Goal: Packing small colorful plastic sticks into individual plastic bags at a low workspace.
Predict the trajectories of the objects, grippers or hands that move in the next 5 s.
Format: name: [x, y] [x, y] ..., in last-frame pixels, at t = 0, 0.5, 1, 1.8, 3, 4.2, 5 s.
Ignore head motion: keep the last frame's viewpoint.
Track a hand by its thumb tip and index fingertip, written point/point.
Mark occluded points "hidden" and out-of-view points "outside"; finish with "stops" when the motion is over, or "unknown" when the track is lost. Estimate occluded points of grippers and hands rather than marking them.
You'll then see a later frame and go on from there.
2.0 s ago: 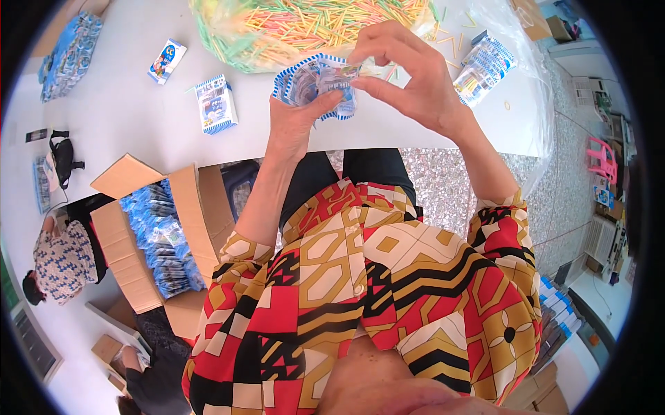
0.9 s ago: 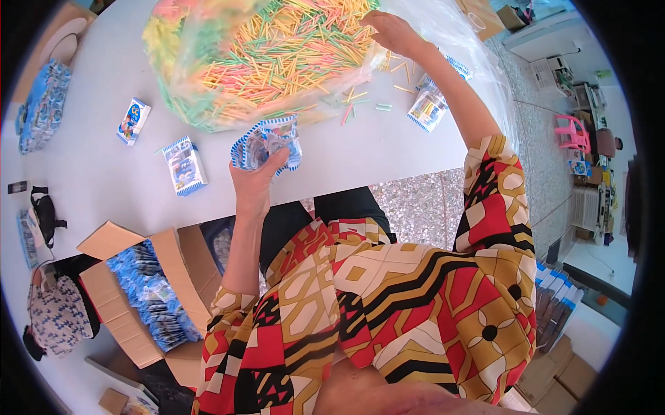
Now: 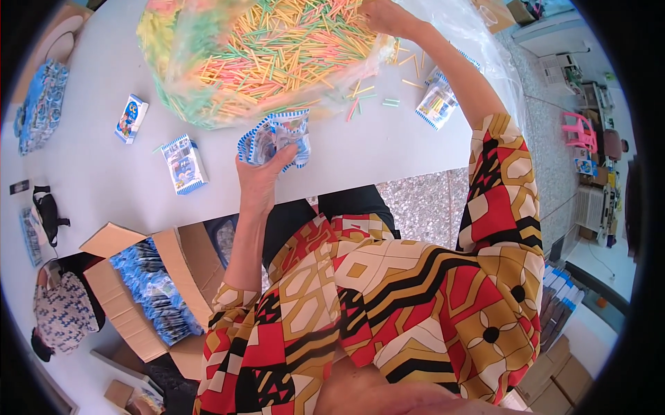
stack of empty blue-and-white plastic bags: [269, 140] [273, 139] [261, 137] [273, 140] [266, 130] [286, 137] [269, 142]
small blue-and-white plastic bag: [293, 135] [299, 137] [282, 136] [289, 148] [343, 107] [411, 117] [411, 117]
bunch of colorful plastic sticks: hidden [369, 15] [354, 70] [323, 102] hidden hidden hidden
left hand: [293, 147]/[281, 127] [298, 147]/[284, 125] [286, 142]/[274, 123] [298, 145]/[291, 132] [283, 133]/[272, 111] [308, 139]/[300, 121] [299, 144]/[288, 126]
right hand: [361, 26]/[363, 20] [361, 17]/[366, 20] [352, 76]/[350, 66] [312, 109]/[308, 107] [365, 83]/[352, 77] [316, 120]/[312, 110] [317, 123]/[306, 103]

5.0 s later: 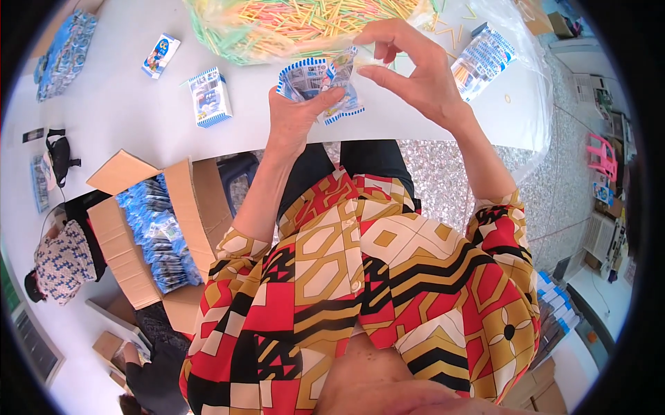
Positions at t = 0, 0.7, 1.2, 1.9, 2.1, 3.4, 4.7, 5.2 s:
stack of empty blue-and-white plastic bags: [310, 83] [309, 89] [307, 89] [310, 90] [311, 90] [308, 84] [324, 91] [328, 99]
small blue-and-white plastic bag: [342, 87] [334, 90] [335, 91] [337, 90] [338, 90] [336, 84] [349, 100] [348, 113]
bunch of colorful plastic sticks: hidden hidden hidden hidden hidden [387, 101] [376, 92] [366, 107]
right hand: [366, 71]/[359, 48] [357, 48]/[354, 40] [402, 18]/[402, 14] [393, 15]/[394, 12] [394, 16]/[393, 13] [386, 100]/[382, 91] [375, 91]/[371, 83] [381, 121]/[369, 112]

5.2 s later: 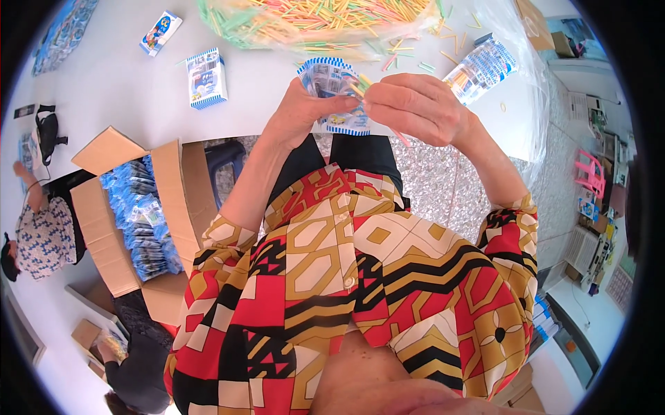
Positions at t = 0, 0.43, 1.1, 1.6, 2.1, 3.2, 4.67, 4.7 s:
stack of empty blue-and-white plastic bags: [329, 88] [330, 89] [331, 94] [331, 85] [340, 84] [303, 68] [309, 64] [305, 62]
small blue-and-white plastic bag: [349, 104] [347, 107] [342, 118] [347, 100] [358, 92] [451, 79] [463, 81] [463, 81]
bunch of colorful plastic sticks: [370, 99] [367, 97] [359, 104] [379, 76] [376, 61] hidden hidden hidden
left hand: [352, 101]/[350, 80] [352, 104]/[352, 82] [350, 112]/[356, 87] [353, 108]/[350, 88] [359, 101]/[358, 88] [317, 62]/[324, 61] [325, 73]/[327, 63] [320, 72]/[321, 62]
right hand: [383, 114]/[374, 103] [385, 119]/[374, 111] [381, 126]/[372, 127] [377, 85]/[371, 80] [377, 69]/[369, 61] [471, 77]/[468, 69] [339, 49]/[333, 38] [338, 48]/[334, 38]

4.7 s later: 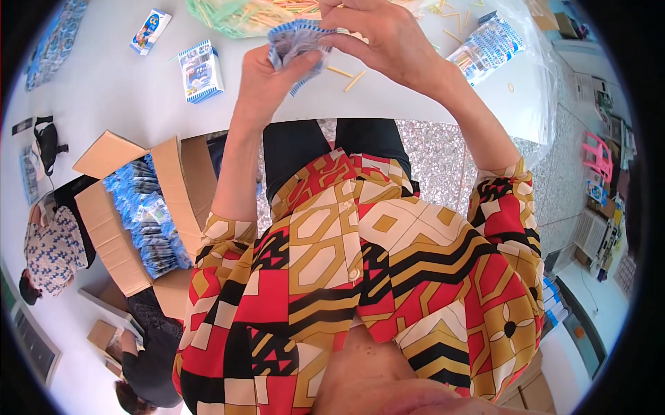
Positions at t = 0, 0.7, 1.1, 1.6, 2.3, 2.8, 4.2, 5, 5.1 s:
stack of empty blue-and-white plastic bags: [298, 48] [248, 53] [240, 58] [244, 61] [267, 56] [289, 59] [301, 55] stops
small blue-and-white plastic bag: [313, 52] [265, 53] [258, 57] [260, 61] [288, 56] [311, 57] [322, 54] stops
bunch of colorful plastic sticks: hidden hidden hidden [297, 58] [342, 23] [330, 23] [325, 39] hidden hidden
left hand: [315, 57]/[316, 46] [270, 53]/[263, 43] [260, 57]/[254, 46] [266, 61]/[259, 49] [291, 59]/[287, 50] [311, 63]/[310, 58] [321, 64]/[322, 57] [324, 66]/[323, 53] [324, 63]/[322, 50]
right hand: [332, 30]/[326, 21] [348, 77]/[347, 69] [334, 65]/[329, 56] [306, 58]/[307, 55] [341, 31]/[343, 32] [332, 22]/[326, 18] [325, 15]/[323, 11] [357, 38]/[353, 29] [364, 36]/[358, 19]

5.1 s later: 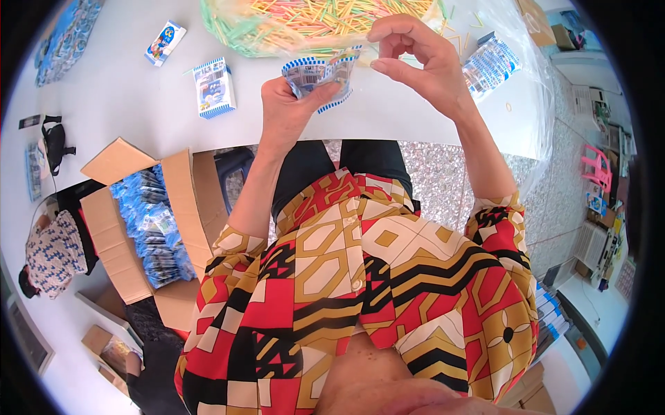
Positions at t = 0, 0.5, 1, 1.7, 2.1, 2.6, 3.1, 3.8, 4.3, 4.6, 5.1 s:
stack of empty blue-and-white plastic bags: [311, 78] [312, 92] [317, 89] [316, 84] [323, 84] [326, 83] [327, 83] [317, 78] [324, 86] [323, 86] [339, 82]
small blue-and-white plastic bag: [339, 76] [350, 87] [351, 86] [346, 85] [355, 87] [355, 89] [353, 88] [406, 70] [463, 84] [463, 87] [477, 84]
bunch of colorful plastic sticks: hidden hidden hidden [407, 5] [393, 45] [380, 56] [361, 69] hidden hidden hidden hidden
left hand: [336, 87]/[334, 74] [335, 101]/[331, 91] [340, 99]/[337, 90] [341, 96]/[338, 89] [347, 94]/[344, 90] [349, 95]/[347, 88] [351, 94]/[350, 85] [334, 79]/[341, 82] [335, 81]/[344, 84] [336, 85]/[342, 84] [361, 92]/[360, 87]
right hand: [375, 63]/[370, 47] [365, 95]/[354, 86] [395, 16]/[395, 10] [407, 8]/[413, 12] [396, 41]/[392, 32] [381, 59]/[374, 51] [365, 62]/[355, 49] [433, 59]/[426, 52] [474, 81]/[473, 76] [476, 86]/[480, 82] [411, 75]/[412, 55]

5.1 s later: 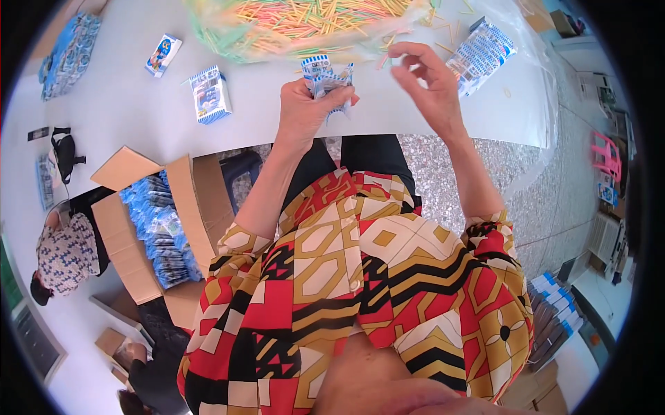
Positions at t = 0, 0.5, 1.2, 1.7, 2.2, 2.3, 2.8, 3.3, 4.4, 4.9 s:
stack of empty blue-and-white plastic bags: [327, 83] [323, 86] [318, 87] [322, 93] [315, 82] [314, 82] [315, 81] [313, 82] [318, 76] [321, 73]
small blue-and-white plastic bag: hidden [338, 90] [341, 87] [343, 103] [334, 79] [333, 79] [333, 79] [332, 80] [338, 73] [343, 71]
bunch of colorful plastic sticks: hidden hidden hidden hidden hidden hidden outside outside [397, 12] [361, 39]
left hand: [349, 91]/[348, 86] [347, 95]/[348, 91] [341, 96]/[341, 90] [341, 101]/[342, 92] [332, 93]/[331, 80] [332, 93]/[330, 81] [332, 92]/[331, 81] [330, 91]/[329, 81] [335, 86]/[334, 73] [339, 84]/[338, 76]
right hand: [399, 71]/[398, 50] [355, 83]/[352, 73] [361, 79]/[358, 64] [344, 90]/[348, 82] [372, 7]/outside [369, 9]/[378, 2] outside outside [394, 12]/[392, 12] [362, 38]/[363, 33]

